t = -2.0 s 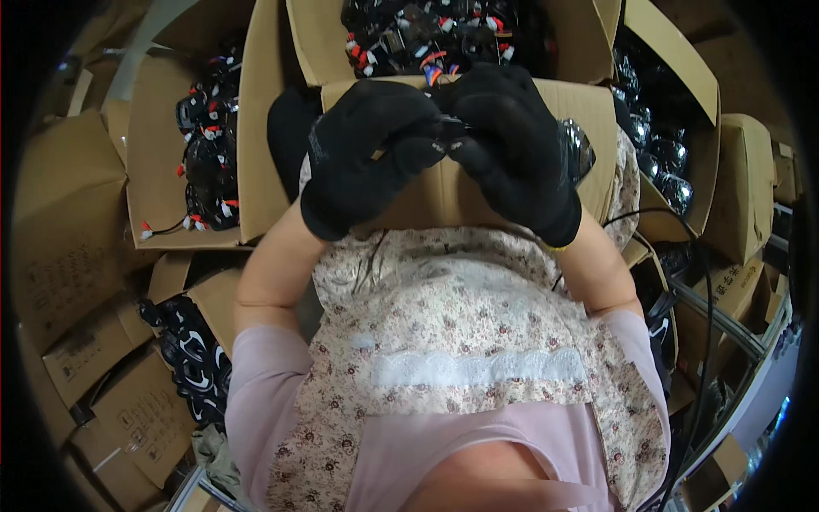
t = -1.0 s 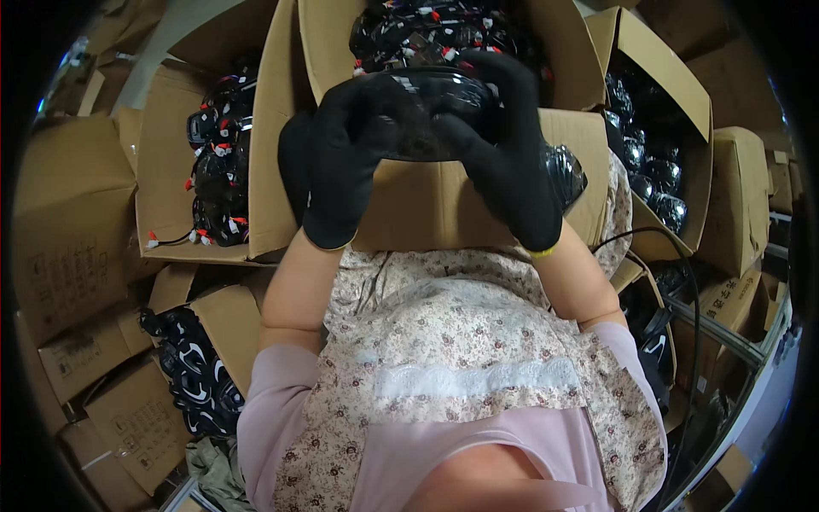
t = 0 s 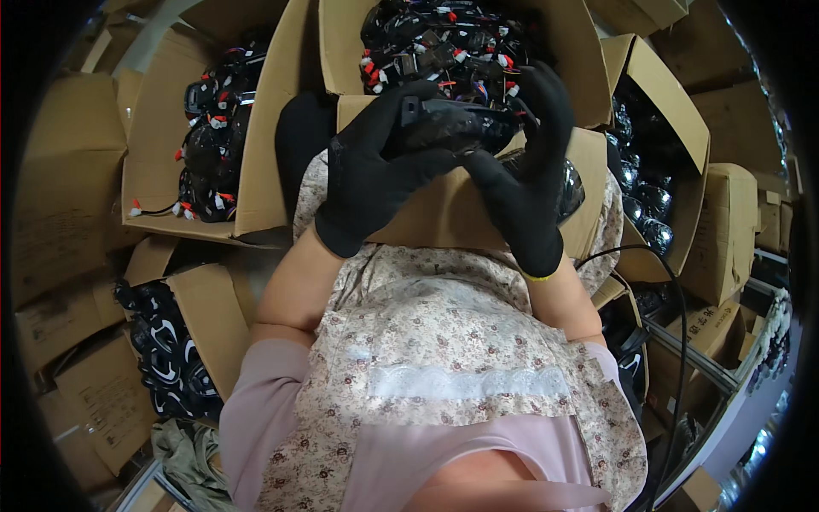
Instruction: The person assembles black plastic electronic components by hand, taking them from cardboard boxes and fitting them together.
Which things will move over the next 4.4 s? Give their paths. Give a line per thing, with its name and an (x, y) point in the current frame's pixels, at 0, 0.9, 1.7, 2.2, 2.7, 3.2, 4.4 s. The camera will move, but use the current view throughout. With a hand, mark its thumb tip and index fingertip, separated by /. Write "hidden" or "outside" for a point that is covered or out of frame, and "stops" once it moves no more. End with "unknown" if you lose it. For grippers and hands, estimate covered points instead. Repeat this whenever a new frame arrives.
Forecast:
black display unit with wires: (450, 125) (420, 116) (425, 153) (429, 164) (432, 151) (393, 120) (379, 121)
left hand: (461, 159)/(429, 86) (426, 150)/(424, 119) (444, 166)/(413, 105) (439, 155)/(425, 115) (444, 175)/(418, 110) (326, 114)/(344, 87) (341, 113)/(396, 98)
right hand: (475, 141)/(523, 78) (473, 175)/(496, 109) (446, 157)/(459, 132) (444, 149)/(456, 134) (470, 142)/(482, 116) (450, 161)/(457, 85) (463, 118)/(463, 80)

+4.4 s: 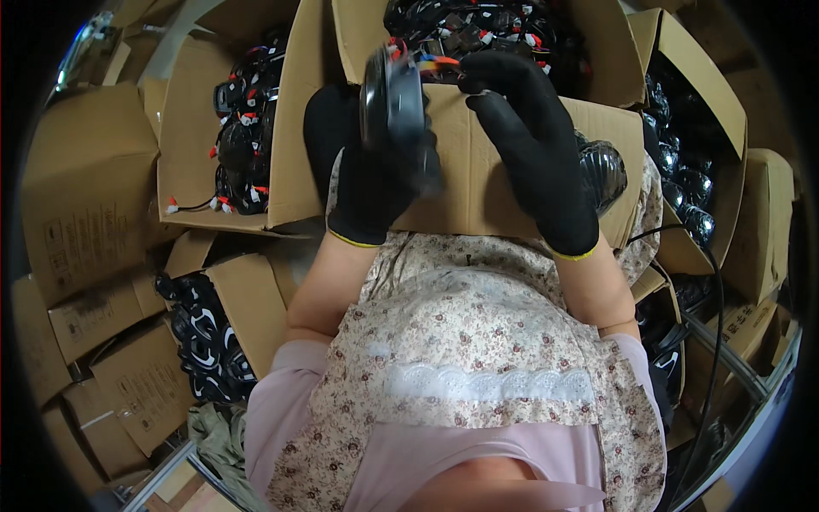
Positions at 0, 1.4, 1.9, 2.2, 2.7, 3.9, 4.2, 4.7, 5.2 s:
black display unit with wires: (394, 113) (180, 96) hidden hidden hidden hidden hidden hidden hidden
black display unit with wires: hidden hidden hidden outside outside (508, 42) (556, 33) (498, 75) (550, 80)
film-wrapped tinted plastic cover: hidden hidden hidden hidden hidden hidden (587, 184) (593, 179) (617, 127)
left hand: (355, 109)/(409, 88) (194, 88)/(192, 88) (421, 0)/outside outside outside outside outside (436, 75)/(462, 48) (507, 87)/(517, 59)
right hand: (475, 103)/(471, 64) (576, 225)/(564, 183) (544, 231)/(573, 176) (567, 225)/(588, 210) (552, 235)/(587, 191) (544, 56)/(550, 1) (656, 23)/outside (558, 208)/(622, 152) (561, 169)/(633, 100)

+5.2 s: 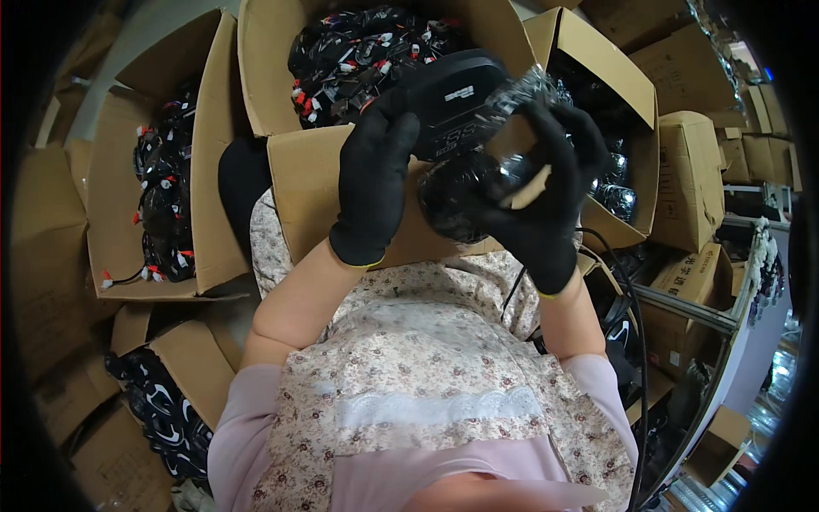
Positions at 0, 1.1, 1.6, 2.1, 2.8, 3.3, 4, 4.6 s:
black display unit with wires: (448, 102) (477, 127) (470, 113) (472, 108) (432, 58) (453, 76) (426, 102) (450, 99)
film-wrapped tinted plastic cover: (514, 138) (484, 134) (479, 119) (475, 114) (432, 59) (454, 82) (430, 111) (443, 142)
left hand: (406, 117)/(414, 88) (432, 141)/(422, 103) (436, 113)/(421, 79) (463, 147)/(443, 68) (348, 43)/(386, 20) (399, 92)/(396, 48) (371, 100)/(383, 63) (433, 157)/(436, 107)
right hand: (467, 188)/(529, 108) (531, 117)/(511, 96) (521, 103)/(506, 94) (524, 109)/(509, 92) (474, 84)/(505, 34) (487, 105)/(498, 59) (469, 132)/(474, 88) (430, 158)/(454, 130)

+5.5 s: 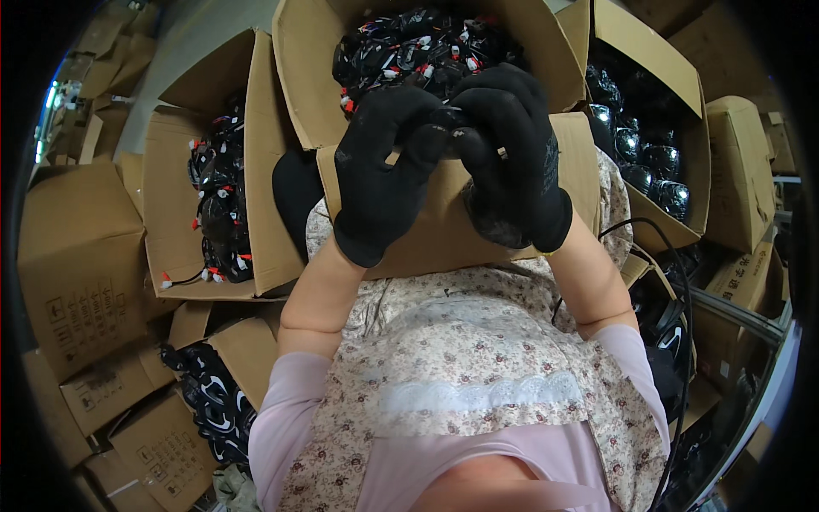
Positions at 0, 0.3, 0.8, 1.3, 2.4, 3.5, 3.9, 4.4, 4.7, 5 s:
black display unit with wires: (444, 125) (437, 122) (428, 82) (425, 114) (430, 125) (417, 129) (423, 125) (218, 68) (107, 126) (204, 140)
film-wrapped tinted plastic cover: (445, 133) (437, 129) (428, 85) (426, 122) (434, 161) (408, 163) (410, 174) (221, 72) (107, 126) (204, 140)
left hand: (446, 132)/(432, 104) (437, 124)/(425, 100) (337, 115)/(348, 76) (402, 103)/(395, 70) (414, 158)/(377, 101) (427, 158)/(367, 88) (429, 184)/(356, 87) (221, 113)/(205, 91) (111, 140)/(102, 133) (216, 134)/(204, 133)
right hand: (444, 141)/(455, 102) (440, 126)/(454, 108) (465, 92)/(474, 52) (446, 115)/(458, 73) (450, 169)/(498, 72) (432, 165)/(463, 111) (442, 166)/(450, 129) (486, 129)/(498, 54) (528, 121)/(534, 75) (568, 140)/(575, 108)

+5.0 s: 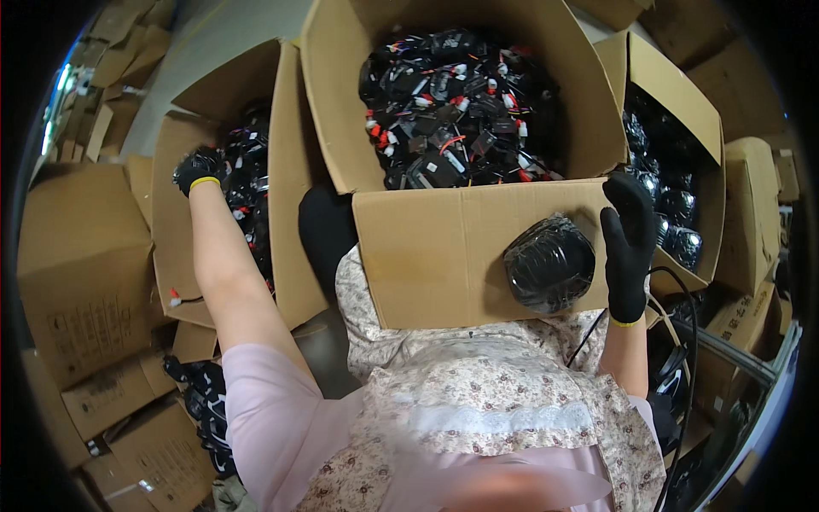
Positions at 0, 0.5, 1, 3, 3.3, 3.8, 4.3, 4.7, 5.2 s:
black display unit with wires: hidden (457, 39) (423, 39) (507, 164) (561, 181) (550, 193) (551, 206) (546, 192) (551, 154)
film-wrapped tinted plastic cover: (550, 264) (550, 264) (550, 264) (611, 231) (582, 213) (553, 197) (543, 208) (536, 191) (542, 151)
left hand: (217, 158)/(205, 155) (458, 48)/(439, 44) (407, 47)/(402, 35) (479, 169)/(470, 142) (510, 193)/(514, 165) (532, 240)/(516, 184) (529, 227)/(508, 177) (538, 210)/(549, 164) (478, 172)/(467, 112)
right hand: (605, 214)/(616, 182) (608, 228)/(610, 208) (594, 224)/(593, 204) (654, 237)/(625, 195) (528, 261)/(609, 202) (507, 247)/(557, 195) (593, 191)/(592, 174) (569, 192)/(583, 170) (614, 162)/(600, 131)

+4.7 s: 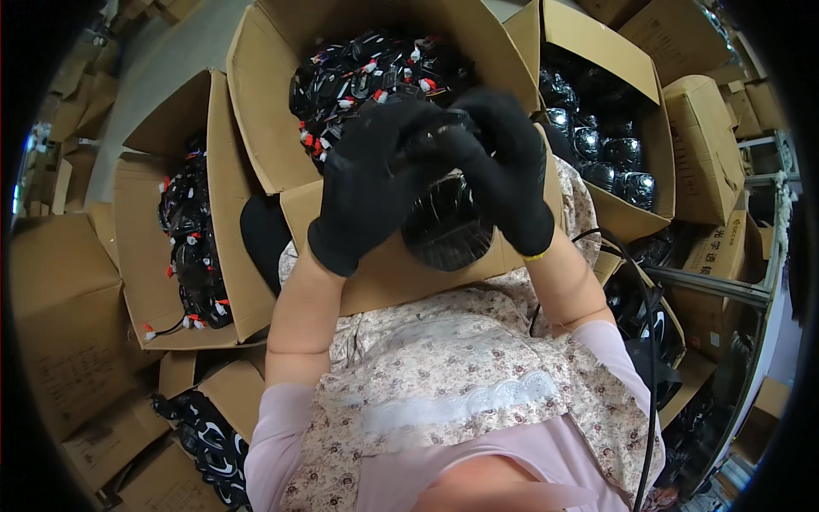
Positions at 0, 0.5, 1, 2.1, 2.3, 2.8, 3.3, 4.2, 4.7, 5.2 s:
black display unit with wires: (433, 137) (428, 102) (416, 126) (417, 138) (413, 147) (416, 171) (427, 170) (408, 131) (422, 156) (428, 153)
film-wrapped tinted plastic cover: (433, 143) (429, 105) (416, 133) (423, 162) (415, 177) (427, 189) (438, 175) (409, 139) (426, 163) (435, 201)
left hand: (435, 158)/(428, 111) (358, 130)/(347, 86) (401, 120)/(400, 96) (434, 163)/(414, 121) (406, 174)/(358, 103) (417, 192)/(389, 121) (430, 189)/(413, 137) (374, 162)/(344, 102) (387, 201)/(372, 158) (373, 205)/(370, 169)
right hand: (452, 130)/(462, 108) (497, 96)/(482, 74) (442, 123)/(448, 93) (423, 172)/(456, 139) (437, 180)/(470, 158) (425, 199)/(442, 163) (439, 175)/(450, 154) (470, 121)/(462, 102) (482, 128)/(452, 91) (470, 177)/(468, 64)

